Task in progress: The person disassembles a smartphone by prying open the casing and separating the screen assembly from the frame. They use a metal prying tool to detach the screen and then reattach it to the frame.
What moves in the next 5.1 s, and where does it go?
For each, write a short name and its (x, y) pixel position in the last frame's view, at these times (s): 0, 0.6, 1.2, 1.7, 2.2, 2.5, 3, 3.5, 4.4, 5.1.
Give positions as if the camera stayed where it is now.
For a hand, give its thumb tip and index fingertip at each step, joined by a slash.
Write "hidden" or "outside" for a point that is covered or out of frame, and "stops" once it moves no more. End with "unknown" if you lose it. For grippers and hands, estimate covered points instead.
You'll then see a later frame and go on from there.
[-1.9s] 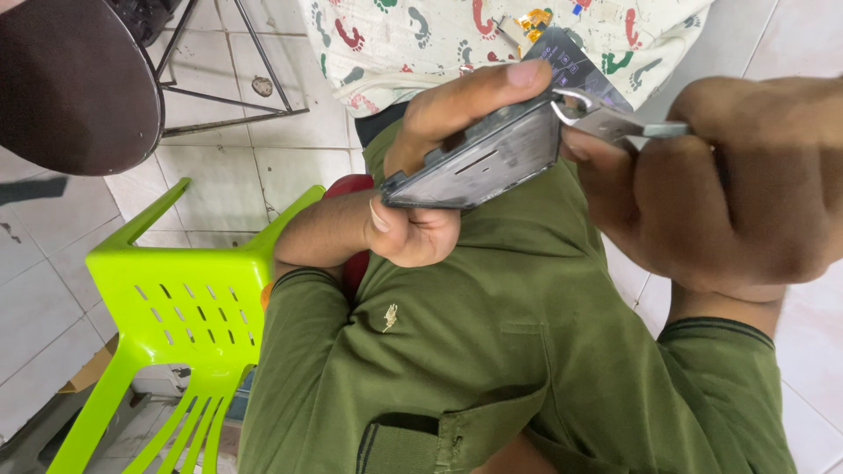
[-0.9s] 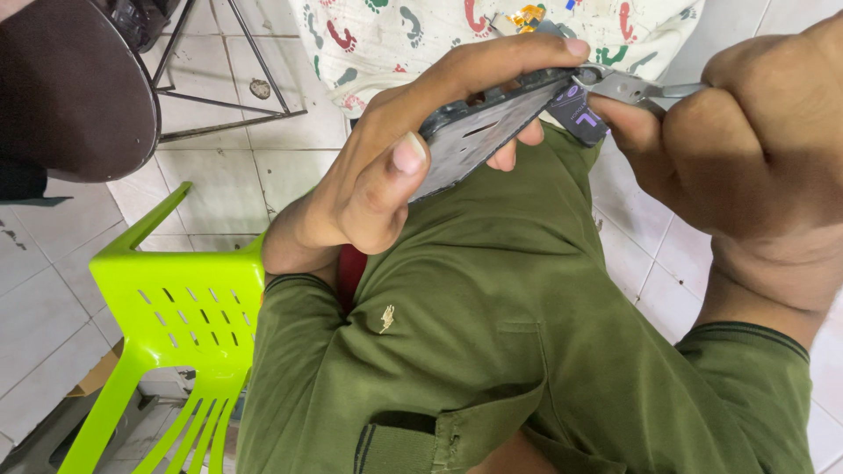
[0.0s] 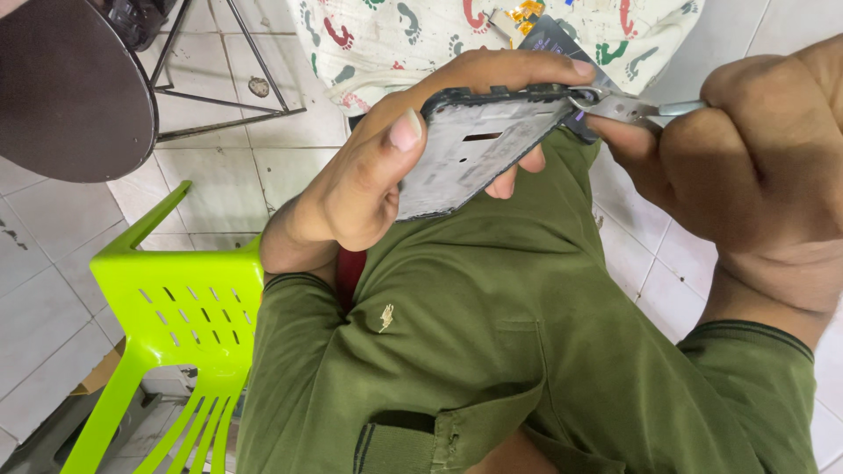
grey smartphone frame: (477, 150) (483, 137) (472, 149) (505, 165) (545, 190) (545, 193) (483, 183) (430, 181) (457, 88) hidden
left hand: (398, 116)/(536, 87) outside/(565, 33) (369, 9)/(537, 36) (449, 136)/(529, 40) (539, 250)/(550, 42) (544, 257)/(547, 51) (445, 120)/(564, 53) (449, 31)/(569, 99) outside/(529, 76) unknown
right hand: (638, 133)/(714, 154) (705, 17)/(751, 35) unknown

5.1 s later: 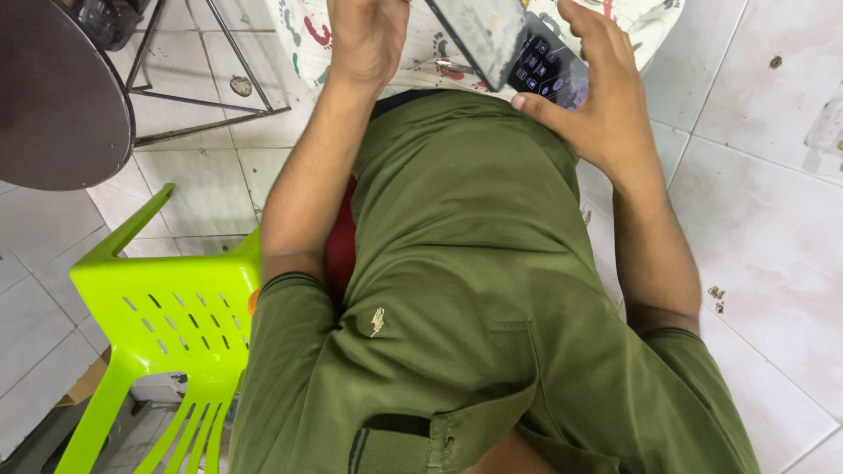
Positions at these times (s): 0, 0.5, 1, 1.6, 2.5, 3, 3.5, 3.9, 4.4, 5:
grey smartphone frame: hidden hidden hidden (474, 59) (477, 69) (490, 90) (493, 111) (500, 138) (511, 160) (511, 132)
blue-backed phone screen with flex cable: (547, 68) (556, 50) (572, 127) (561, 134) (618, 65) (667, 105) (663, 144) (666, 194) (677, 231) (669, 194)
right hand: (519, 108)/(571, 11) (520, 88)/outside (622, 87)/(599, 12) (626, 79)/(551, 51) (569, 134)/(598, 66) (641, 183)/(734, 29) (656, 211)/(759, 75) (656, 250)/(763, 118) (655, 261)/(772, 133) (652, 264)/(776, 134)

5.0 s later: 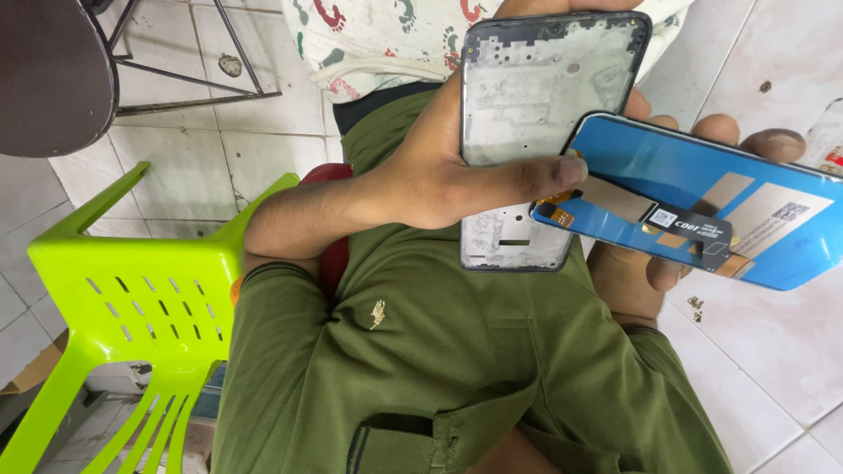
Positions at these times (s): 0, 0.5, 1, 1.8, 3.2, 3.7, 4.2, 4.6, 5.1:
grey smartphone frame: (537, 132) (533, 120) (498, 78) (473, 65) (488, 43) (474, 23) (495, 40) (517, 44) (522, 47)
blue-backed phone screen with flex cable: (692, 201) (692, 183) (717, 171) (718, 137) (762, 161) (723, 128) (711, 85) (660, 77) (634, 71)
left hand: (570, 169)/(585, 66) (566, 155)/(589, 60) (437, 42)/(525, 8) (431, 99)/outside outside (371, 4)/outside (448, 59)/outside (486, 72)/(458, 3) (495, 81)/(471, 12)
right hand: (652, 270)/(778, 151) (655, 259)/(771, 127) (669, 242)/(765, 90) (625, 211)/(732, 93) (820, 270)/outside (724, 179)/(767, 67) (637, 143)/(733, 21) (585, 145)/(675, 16) (567, 144)/(645, 15)

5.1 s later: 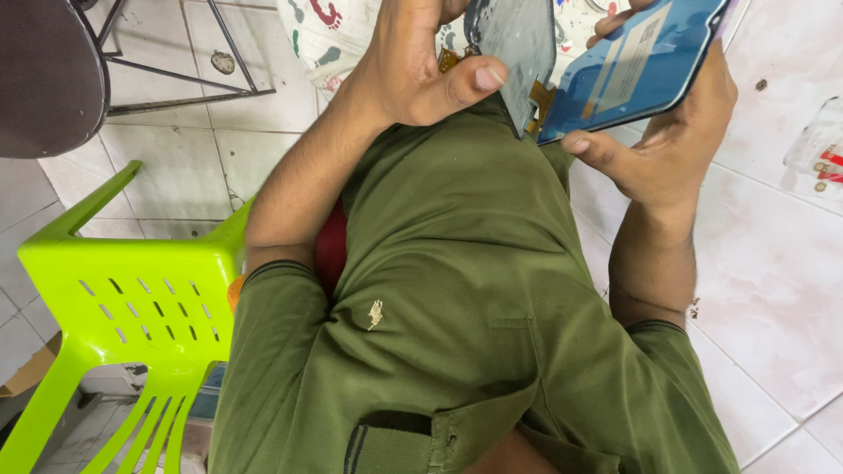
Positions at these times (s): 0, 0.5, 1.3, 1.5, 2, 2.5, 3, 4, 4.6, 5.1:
grey smartphone frame: (518, 46) (520, 48) (522, 55) (523, 55) (524, 55) (520, 53) (525, 57) (517, 68) (609, 45) (628, 97)
blue-backed phone screen with flex cable: (630, 68) (622, 67) (604, 67) (602, 67) (594, 63) (588, 64) (601, 65) (537, 68) (609, 50) (627, 103)
left hand: (491, 80)/(466, 12) (497, 83)/(478, 8) (497, 94)/(487, 10) (502, 98)/(483, 15) (504, 96)/(489, 8) (498, 93)/(488, 4) (510, 100)/(491, 14) (517, 81)/(507, 11) outside unknown
right hand: (564, 142)/(640, 12) (561, 137)/(629, 23) (545, 135)/(610, 27) (544, 135)/(612, 20) (539, 133)/(606, 25) (531, 131)/(602, 21) (545, 133)/(612, 11) (505, 141)/(560, 29) (565, 94)/(714, 20) (633, 149)/(696, 117)

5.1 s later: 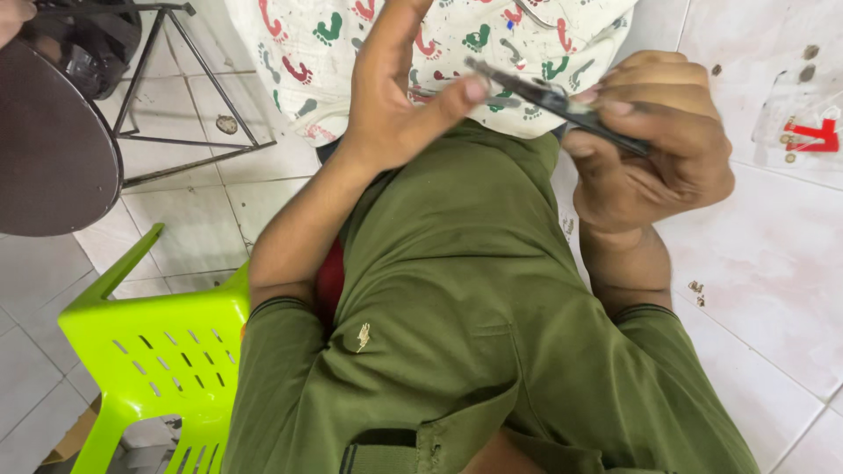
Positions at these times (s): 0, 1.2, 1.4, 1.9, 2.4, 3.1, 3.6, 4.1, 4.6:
grey smartphone frame: (556, 105) (515, 189) (516, 189) (537, 217) (528, 217) (491, 136) (447, 81) (445, 98) (433, 125)
blue-backed phone screen with flex cable: (556, 111) (515, 193) (516, 193) (537, 220) (528, 222) (489, 147) (435, 104) (437, 112) (428, 137)
right hand: (568, 152)/(622, 115) (535, 226)/(548, 182) (555, 218)/(548, 183) (572, 222)/(576, 202) (550, 232)/(563, 199) (520, 220)/(582, 122) (553, 172)/(571, 137) (550, 191)/(569, 166) (562, 230)/(589, 209)

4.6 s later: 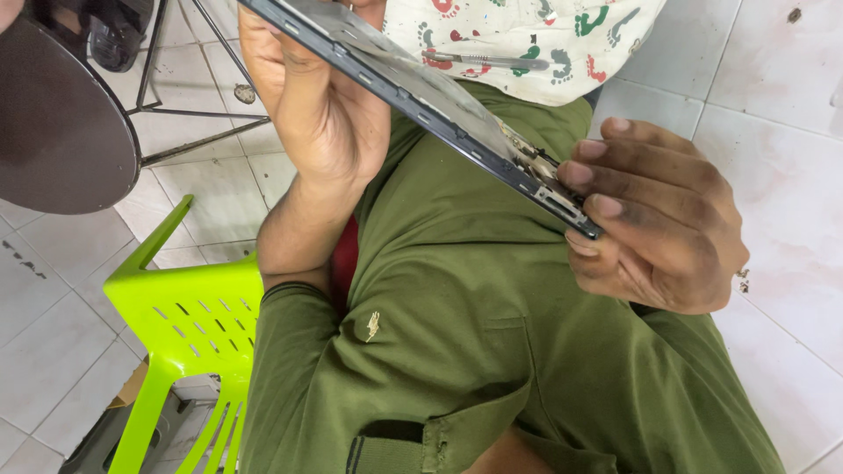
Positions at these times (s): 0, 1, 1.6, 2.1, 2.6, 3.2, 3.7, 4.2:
grey smartphone frame: (421, 105) (414, 105) (428, 106) (468, 90) (533, 76) (511, 82) (508, 86) (516, 89)
blue-backed phone screen with flex cable: (416, 118) (404, 128) (421, 127) (464, 100) (532, 80) (515, 88) (514, 91) (520, 94)
left hand: (300, 34)/(301, 15) (338, 38)/outside (334, 31)/outside (323, 23)/outside (516, 8)/(582, 53) (544, 31)/outside (538, 32)/outside (545, 51)/outside
right hand: (569, 222)/(600, 198) (559, 246)/(592, 220) (573, 244)/(605, 214) (619, 204)/(664, 161) outside outside (586, 11)/outside (596, 0)/outside

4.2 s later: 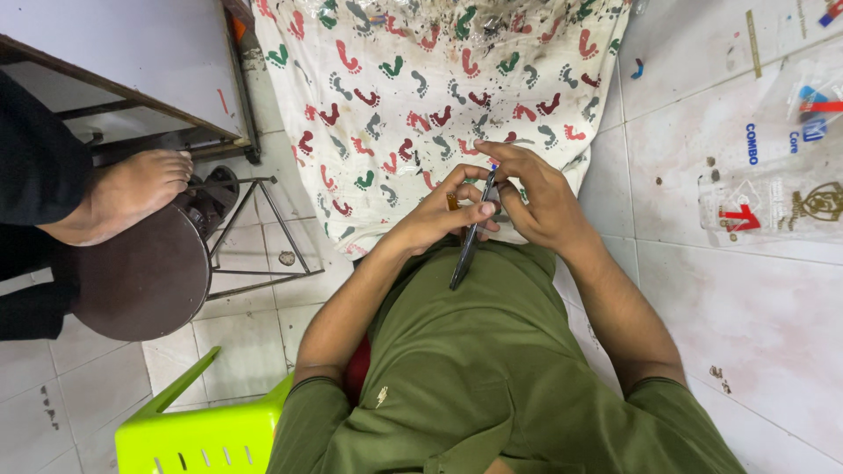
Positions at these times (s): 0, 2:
grey smartphone frame: (473, 226) (464, 202)
blue-backed phone screen with flex cable: (476, 229) (468, 202)
left hand: (487, 207)/(490, 176) (475, 197)/(469, 152)

